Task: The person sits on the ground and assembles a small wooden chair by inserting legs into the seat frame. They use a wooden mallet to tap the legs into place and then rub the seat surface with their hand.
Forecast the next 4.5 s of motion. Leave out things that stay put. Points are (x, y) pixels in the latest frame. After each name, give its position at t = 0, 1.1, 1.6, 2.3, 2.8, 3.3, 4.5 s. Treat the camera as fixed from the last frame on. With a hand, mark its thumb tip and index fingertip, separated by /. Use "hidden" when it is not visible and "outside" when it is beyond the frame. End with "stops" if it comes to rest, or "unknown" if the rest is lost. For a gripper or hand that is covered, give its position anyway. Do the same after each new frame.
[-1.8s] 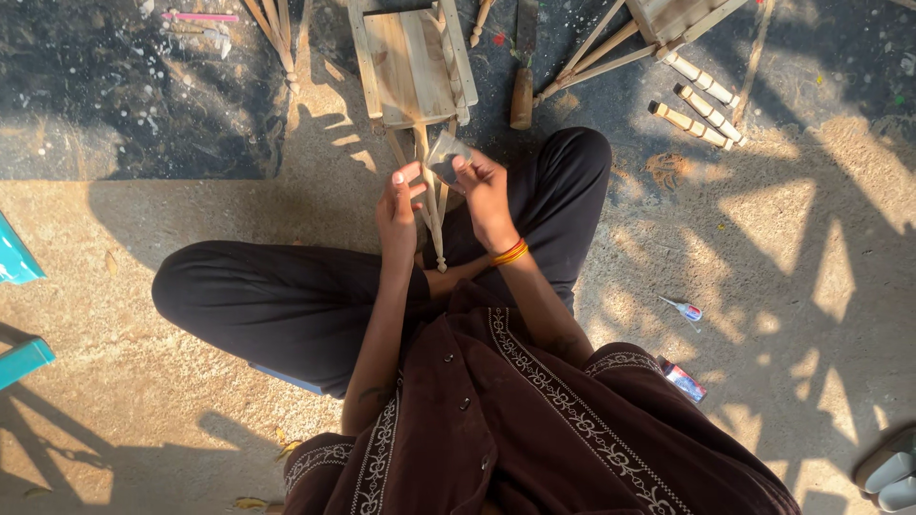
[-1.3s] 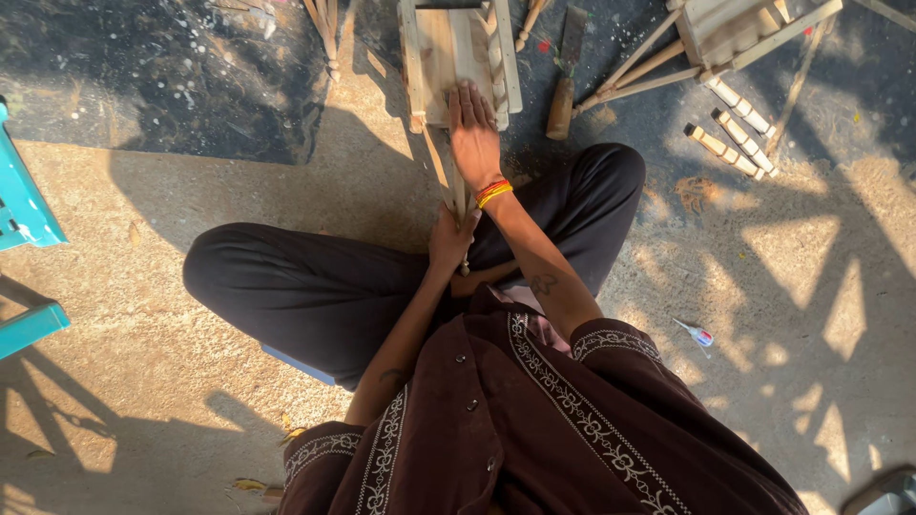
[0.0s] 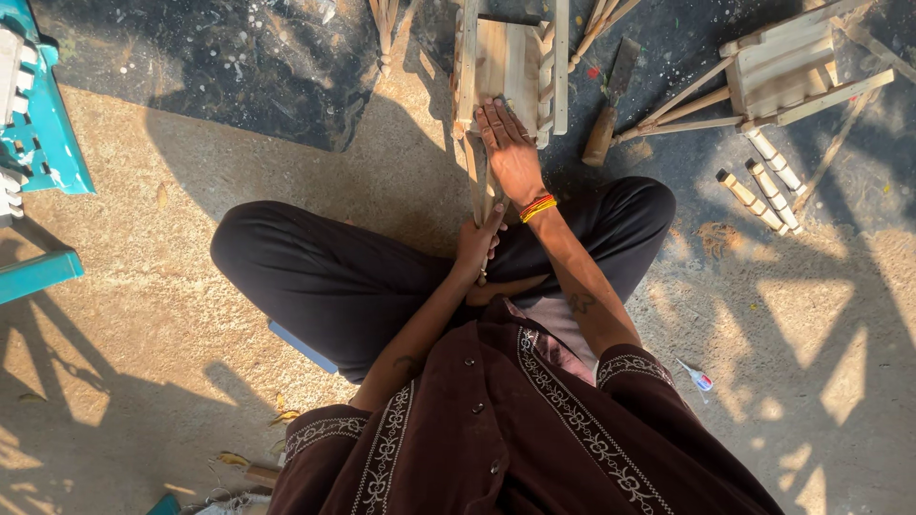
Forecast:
small wooden cart-like frame with side rails: (505, 89) (501, 92) (507, 91) (508, 83) (507, 75) (506, 72) (501, 69)
small piece of sandpaper: (494, 103) (497, 104) (516, 108) (500, 99) (500, 81) (509, 92) (509, 86)
left hand: (502, 201)/(504, 227) (497, 201)/(499, 226) (501, 202)/(505, 217) (501, 195)/(503, 212) (500, 186)/(503, 208) stops
right hand: (490, 137)/(477, 103) (486, 120)/(491, 86) (500, 120)/(510, 88) (492, 117)/(487, 88) (494, 96)/(487, 69) (496, 72)/(497, 42) (489, 68)/(483, 44)

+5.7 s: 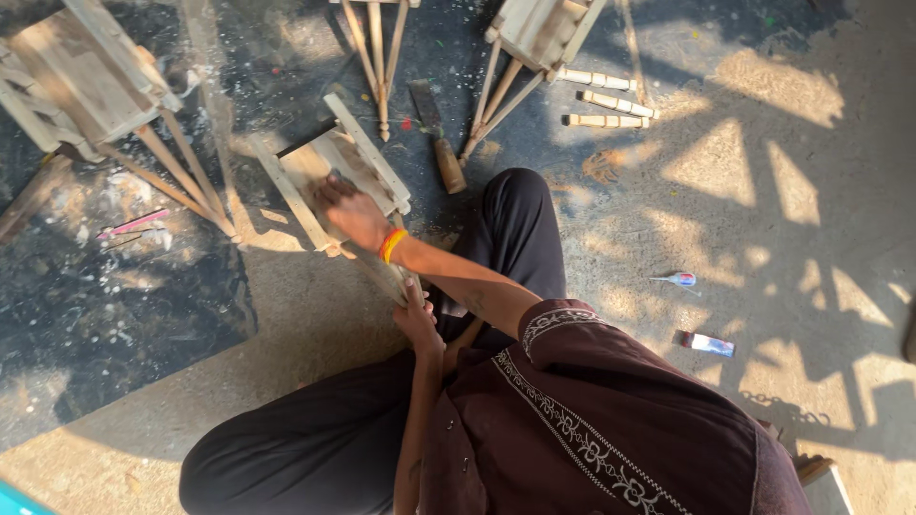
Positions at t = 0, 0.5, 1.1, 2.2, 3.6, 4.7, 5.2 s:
small piece of sandpaper: (331, 183) (319, 146) (310, 156) (327, 213) (331, 197) (305, 119) (339, 169)
right hand: (320, 190)/(293, 166) (321, 162)/(311, 139) (307, 172)/(290, 143) (311, 218)/(286, 202) (323, 200)/(287, 184) (309, 143)/(297, 128) (320, 166)/(309, 145)

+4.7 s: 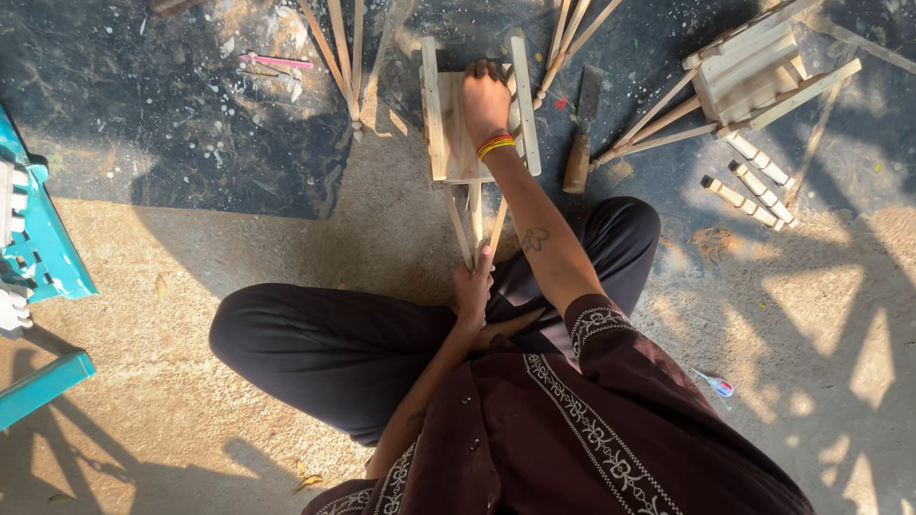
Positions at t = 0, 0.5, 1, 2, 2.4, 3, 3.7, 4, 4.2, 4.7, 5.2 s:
small wooden cart-like frame with side rails: (474, 134) (473, 132) (473, 131) (471, 173) (471, 166) (472, 162) (472, 166) stops
small piece of sandpaper: (484, 67) (488, 130) (489, 112) (473, 200) (458, 201) (473, 205) (459, 210) (474, 202) (493, 200) (507, 203) (478, 209)
left hand: (486, 243)/(491, 268) (486, 242)/(491, 262) (485, 244)/(490, 267) (485, 274)/(490, 297) (482, 269)/(490, 291) (484, 270)/(489, 287) (482, 275)/(488, 283) (483, 276)/(487, 286) (485, 273)/(487, 286) (487, 271)/(492, 282) (491, 273)/(497, 285)
right hand: (474, 91)/(471, 71) (473, 119)/(475, 93) (485, 109)/(481, 77) (480, 210)/(458, 179) (463, 207)/(444, 180) (448, 206)/(451, 177) (461, 214)/(459, 185) (474, 208)/(479, 183) (473, 207)/(478, 185) (481, 208)/(481, 179) (469, 214)/(471, 179)

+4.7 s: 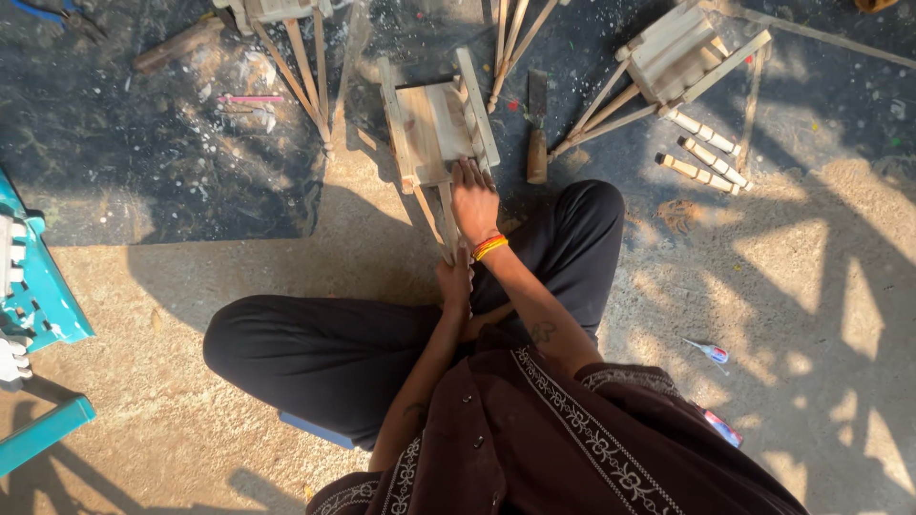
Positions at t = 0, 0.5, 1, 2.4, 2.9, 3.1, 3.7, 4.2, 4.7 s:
small wooden cart-like frame with side rails: (438, 140) (440, 142) (441, 137) (435, 131) (433, 131) (434, 132) (434, 131) (430, 125) (428, 120)
small piece of sandpaper: (468, 166) (441, 172) (459, 166) (423, 159) (441, 157) (424, 157) (424, 149) (429, 110) (445, 132)
left hand: (462, 241)/(469, 252) (466, 241)/(474, 253) (464, 240)/(472, 256) (460, 236)/(468, 247) (457, 232)/(467, 250) (457, 231)/(468, 246) (458, 228)/(468, 249) (456, 220)/(467, 245) (454, 216)/(462, 232)
right hand: (445, 173)/(442, 147) (433, 177)/(430, 144) (446, 175)/(446, 142) (428, 172)/(420, 140) (427, 170)/(416, 142) (433, 172)/(423, 140) (431, 164)/(420, 139) (425, 108)/(417, 81) (435, 120)/(427, 89)

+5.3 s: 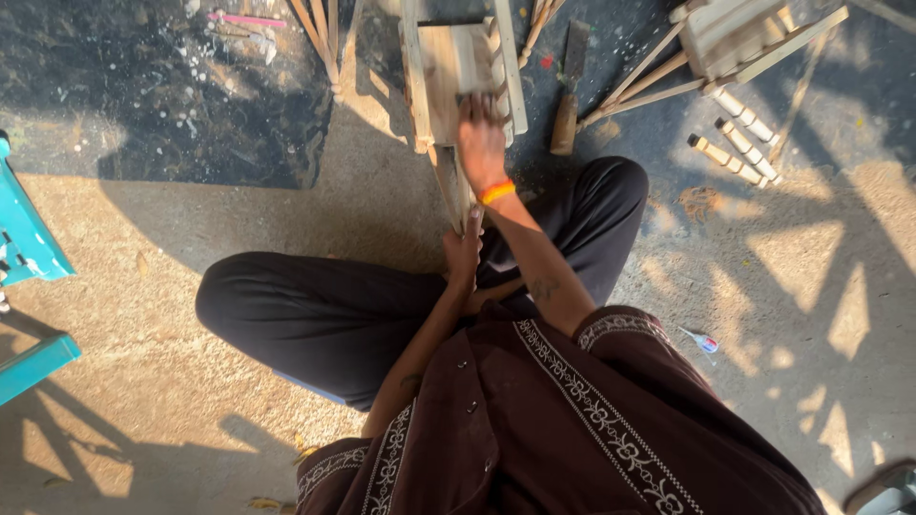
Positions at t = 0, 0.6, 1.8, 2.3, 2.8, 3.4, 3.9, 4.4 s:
small wooden cart-like frame with side rails: (459, 92) (462, 111) (458, 96) (460, 86) (461, 83) (460, 82) (462, 88) (463, 90)
small piece of sandpaper: (478, 102) (480, 173) (448, 110) (441, 39) (438, 30) (437, 28) (450, 144) (443, 79)
left hand: (475, 207)/(483, 226) (478, 222)/(483, 245) (475, 210)/(481, 233) (475, 198)/(480, 220) stops
right hand: (470, 104)/(466, 93) (491, 162)/(482, 152) (436, 113)/(422, 85) (431, 62)/(413, 27) (438, 55)/(419, 23) (439, 52)/(415, 18) (463, 125)/(432, 119) (440, 100)/(426, 72)

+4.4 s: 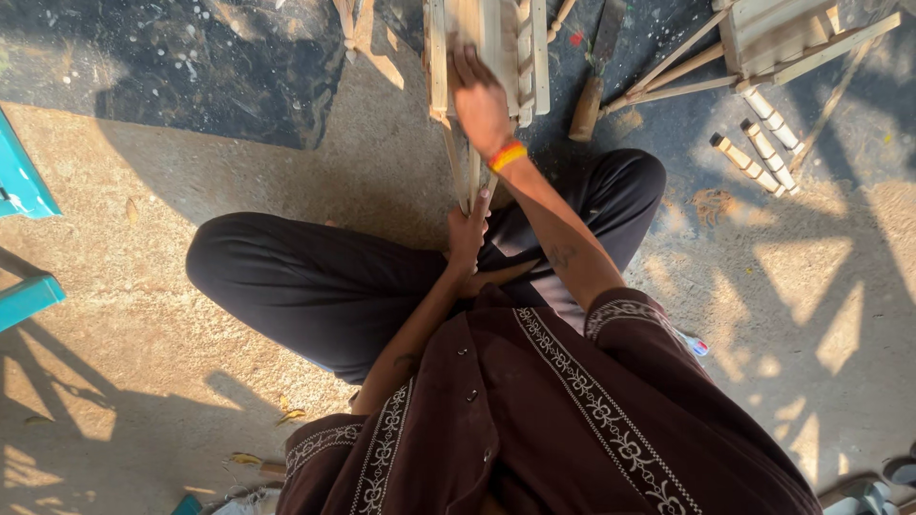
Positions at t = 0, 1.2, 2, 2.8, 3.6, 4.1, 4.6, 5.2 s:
small wooden cart-like frame with side rails: (484, 64) (472, 79) (475, 59) (475, 75) (478, 72) (483, 65) (488, 78) (492, 95)
small piece of sandpaper: (464, 51) (485, 113) (492, 61) (492, 75) (495, 83) hidden hidden (490, 117)
left hand: (485, 186)/(488, 212) (478, 201)/(480, 224) (477, 181)/(480, 208) (478, 186)/(482, 211) (480, 188)/(482, 212) (484, 180)/(487, 209) (491, 190)/(492, 214) (501, 224)/(498, 211)
right hand: (458, 74)/(447, 41) (474, 123)/(470, 84) (495, 43)/(493, 32) (483, 93)/(478, 53) (485, 52)/(500, 35) unknown

